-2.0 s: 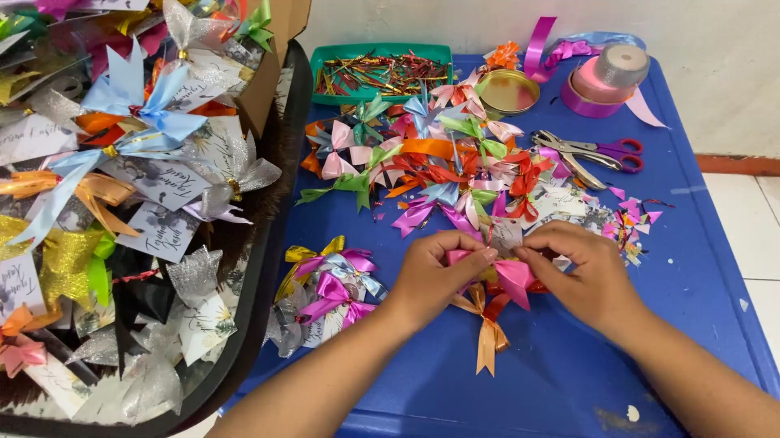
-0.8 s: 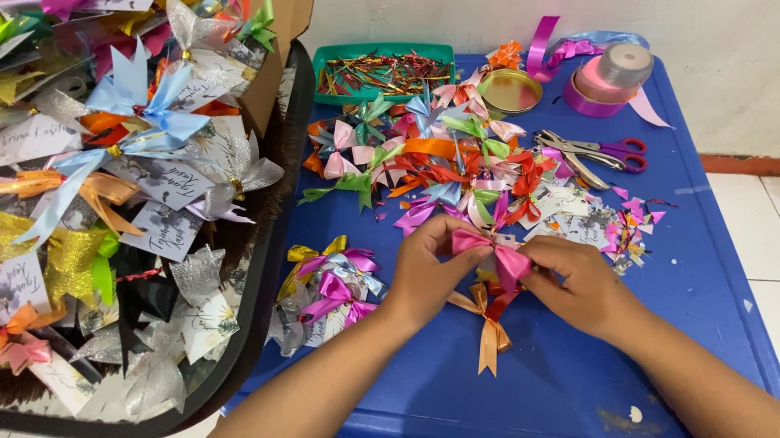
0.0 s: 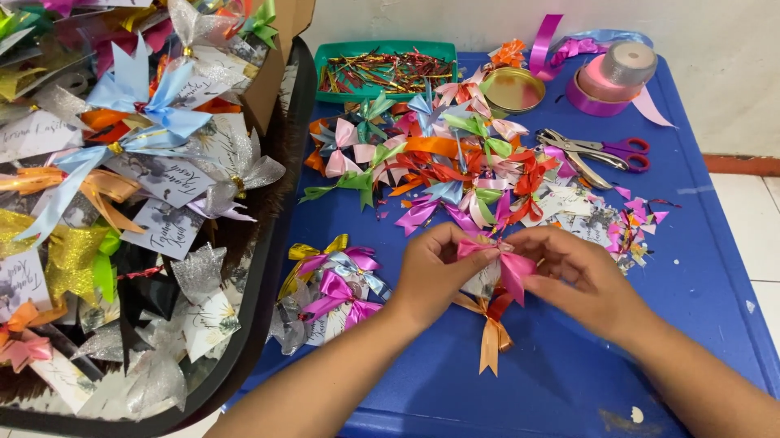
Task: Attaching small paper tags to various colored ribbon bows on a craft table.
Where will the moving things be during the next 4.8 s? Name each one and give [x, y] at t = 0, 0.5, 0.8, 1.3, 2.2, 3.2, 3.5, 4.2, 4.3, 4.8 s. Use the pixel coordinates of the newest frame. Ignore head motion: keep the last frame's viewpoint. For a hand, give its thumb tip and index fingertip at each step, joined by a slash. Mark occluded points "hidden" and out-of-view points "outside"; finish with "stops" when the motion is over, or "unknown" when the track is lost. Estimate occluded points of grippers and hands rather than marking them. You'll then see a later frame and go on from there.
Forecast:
pink satin ribbon bow: [501, 257] [505, 254] [505, 253] [536, 243] [514, 263] [508, 267] [510, 267] [515, 265] [517, 266] [526, 284]
small white paper tag: [484, 277] [492, 279] [497, 276] [488, 249] [487, 246] hidden hidden [517, 293] [517, 292] [513, 304]
left hand: [494, 254]/[483, 252] [499, 264]/[487, 238] [501, 269]/[496, 242] [487, 252]/[483, 238] [490, 251]/[488, 242] [481, 272]/[511, 249] [494, 281]/[515, 254] [510, 264]/[527, 261] [507, 260]/[528, 267] [511, 270]/[490, 297]
right hand: [522, 280]/[510, 239] [517, 265]/[512, 248] [520, 254]/[516, 244] [560, 234]/[551, 234] [529, 254]/[523, 253] [527, 259]/[521, 253] [529, 258]/[526, 253] [530, 264]/[530, 255] [529, 262]/[526, 254] [524, 263]/[512, 244]

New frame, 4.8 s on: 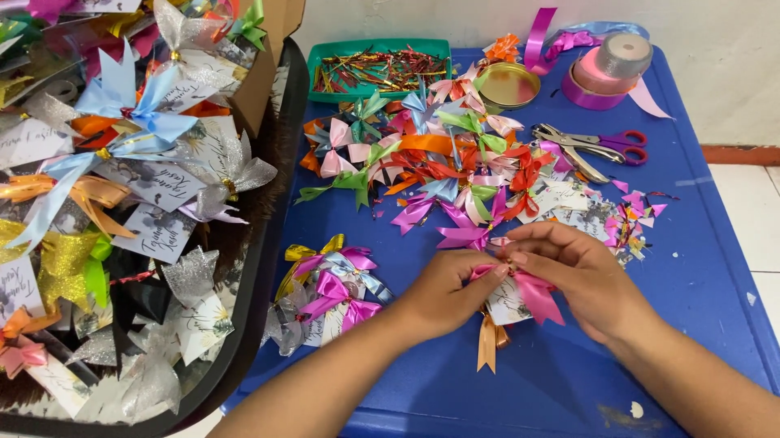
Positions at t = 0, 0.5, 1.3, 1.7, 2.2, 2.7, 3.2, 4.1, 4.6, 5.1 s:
pink satin ribbon bow: [519, 280] [508, 280] [487, 261] [499, 270] [499, 270] [503, 268] [510, 292] [508, 301] [502, 271] [486, 269]
small white paper tag: [507, 301] [499, 304] [484, 299] [489, 301] [490, 300] [493, 302] [485, 322] [487, 334] [498, 306] [503, 302]
left hand: [504, 267]/[484, 294] [498, 265]/[479, 298] [484, 251]/[475, 282] [487, 261]/[485, 286] [482, 263]/[481, 283] [491, 261]/[495, 283] [498, 278]/[508, 289] [503, 295]/[483, 313] [496, 265]/[476, 302] [486, 258]/[497, 275]
right hand: [518, 259]/[506, 241] [513, 272]/[506, 257] [497, 279]/[488, 268] [498, 279]/[493, 259] [501, 281]/[491, 265] [510, 274]/[500, 258] [514, 291]/[506, 271] [539, 308]/[516, 300] [509, 278]/[505, 257] [502, 274]/[492, 261]

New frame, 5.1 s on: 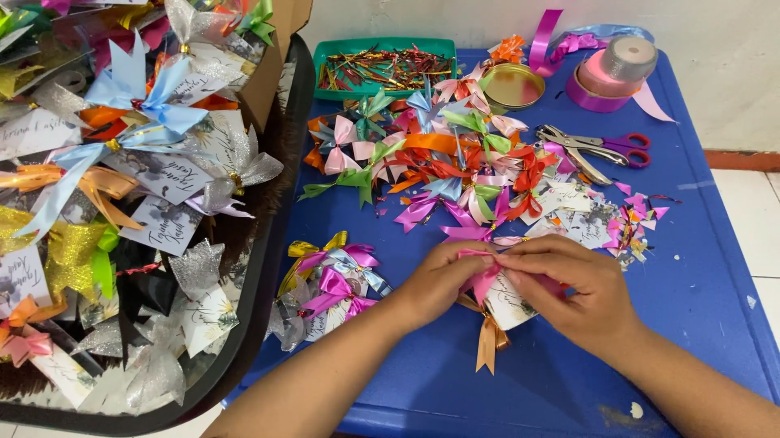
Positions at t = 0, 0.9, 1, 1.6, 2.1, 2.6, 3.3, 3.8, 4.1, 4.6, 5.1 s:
pink satin ribbon bow: [492, 268] [501, 274] [500, 267] [502, 262] [497, 220] [497, 220] [493, 225] [502, 215] [540, 190] [390, 242] [325, 303]
small white paper tag: [508, 301] [507, 306] [504, 303] [508, 290] [492, 245] [501, 240] [497, 244] [510, 234] [541, 213] [413, 256] [344, 317]
left hand: [492, 256]/[502, 274] [499, 256]/[492, 291] [506, 264]/[493, 286] [508, 268]/[491, 283] [477, 222]/[483, 241] [463, 212]/[476, 240] [459, 214]/[469, 239] [435, 202]/[452, 194] [462, 227]/[473, 226] [521, 335]/[534, 294] [533, 388]/[537, 312]
right hand: [509, 272]/[498, 259] [512, 269]/[505, 263] [513, 268]/[505, 261] [522, 256]/[515, 258] [510, 264]/[514, 227] [525, 249]/[519, 249] [534, 253]/[520, 250] [532, 239]/[525, 242] [568, 226]/[563, 213] [419, 246]/[416, 250] [341, 307]/[348, 313]

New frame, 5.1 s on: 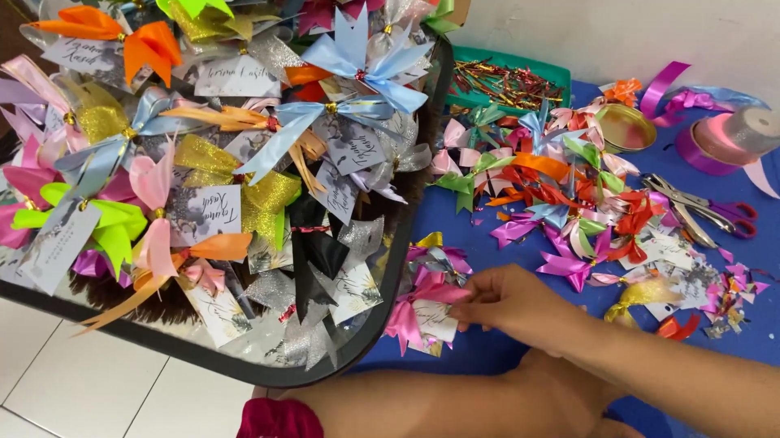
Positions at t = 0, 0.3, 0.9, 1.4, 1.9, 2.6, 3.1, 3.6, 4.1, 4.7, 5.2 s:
gold glitter ribbon bow: [636, 298] [636, 298] [636, 298] [636, 298] [636, 298] [650, 343] [687, 291] [684, 294] [667, 296] [666, 310] [658, 313]
peach satin ribbon bow: [596, 364] [596, 364] [596, 364] [596, 364] [596, 364] [626, 307] [654, 298] hidden hidden [678, 296] [678, 296]
red satin ribbon bow: [676, 328] [676, 328] [676, 328] [676, 328] [676, 328] [676, 328] [733, 376] outside stops
left hand: outside/[637, 362] outside/[630, 349] outside/[660, 376] [586, 336]/[602, 251] [546, 304]/[577, 282] [584, 307]/[582, 302] [612, 298]/[598, 300] [650, 300]/[645, 269] [631, 295]/[638, 290] [633, 302]/[644, 298] [623, 303]/[628, 307]
right hand: [450, 311]/[453, 318] [446, 325]/[487, 331] [612, 287]/[615, 280] [661, 289]/[658, 272] [681, 311]/[634, 281] [639, 330]/[622, 313] [664, 291]/[633, 287] [669, 297]/[662, 285] [669, 307]/[651, 295] [651, 325]/[656, 295] [652, 326]/[654, 309]

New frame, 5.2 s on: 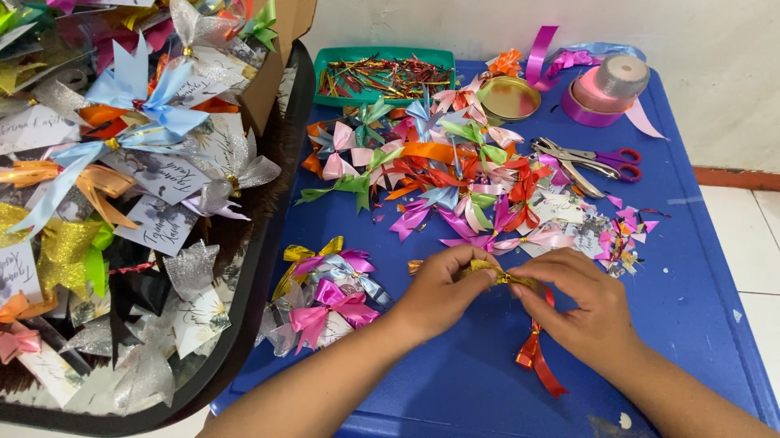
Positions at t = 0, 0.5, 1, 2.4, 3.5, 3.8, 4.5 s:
gold glitter ribbon bow: [502, 276] [500, 276] [511, 298] [493, 275] [517, 296] [518, 298] [517, 311]
left hand: [494, 271]/[500, 273] [497, 274]/[505, 281] [501, 280]/[506, 286] [495, 276]/[494, 284] [512, 293]/[515, 287] [505, 293]/[509, 292] [505, 306]/[509, 311]
right hand: [514, 288]/[512, 271] [512, 289]/[515, 278] [522, 283]/[515, 291] [505, 304]/[505, 288] [527, 280]/[523, 277] [526, 282]/[524, 278] [529, 287]/[528, 289]

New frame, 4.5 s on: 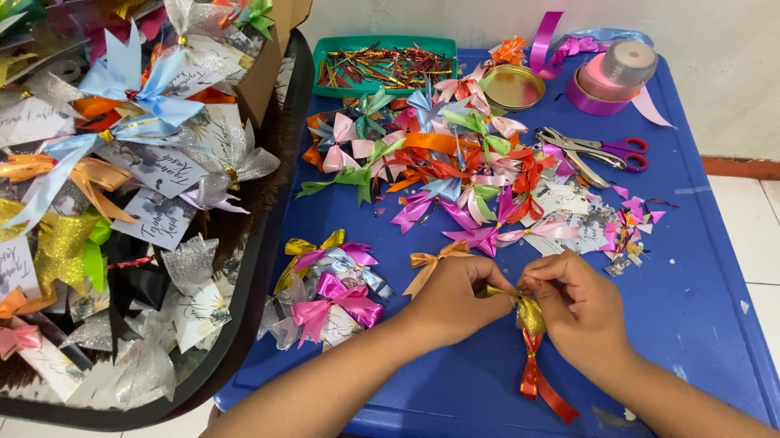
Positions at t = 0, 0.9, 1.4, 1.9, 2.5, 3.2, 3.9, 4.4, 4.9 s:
gold glitter ribbon bow: [522, 303] [522, 304] [522, 303] [523, 299] [533, 309] [527, 311] [505, 288] [513, 268] [509, 272]
left hand: [509, 297]/[514, 303] [509, 300]/[513, 303] [529, 291]/[530, 292] [528, 301]/[530, 295] [529, 296]/[525, 299] [528, 300]/[524, 308] [511, 275]/[507, 287] [504, 271]/[505, 266] [496, 271]/[501, 268]
right hand: [534, 279]/[532, 280] [533, 276]/[533, 279] [535, 281]/[533, 278] [541, 278]/[544, 278] [535, 285]/[536, 286] [538, 283]/[540, 285] [517, 292]/[520, 259] [519, 281]/[514, 269] [516, 277]/[514, 280]

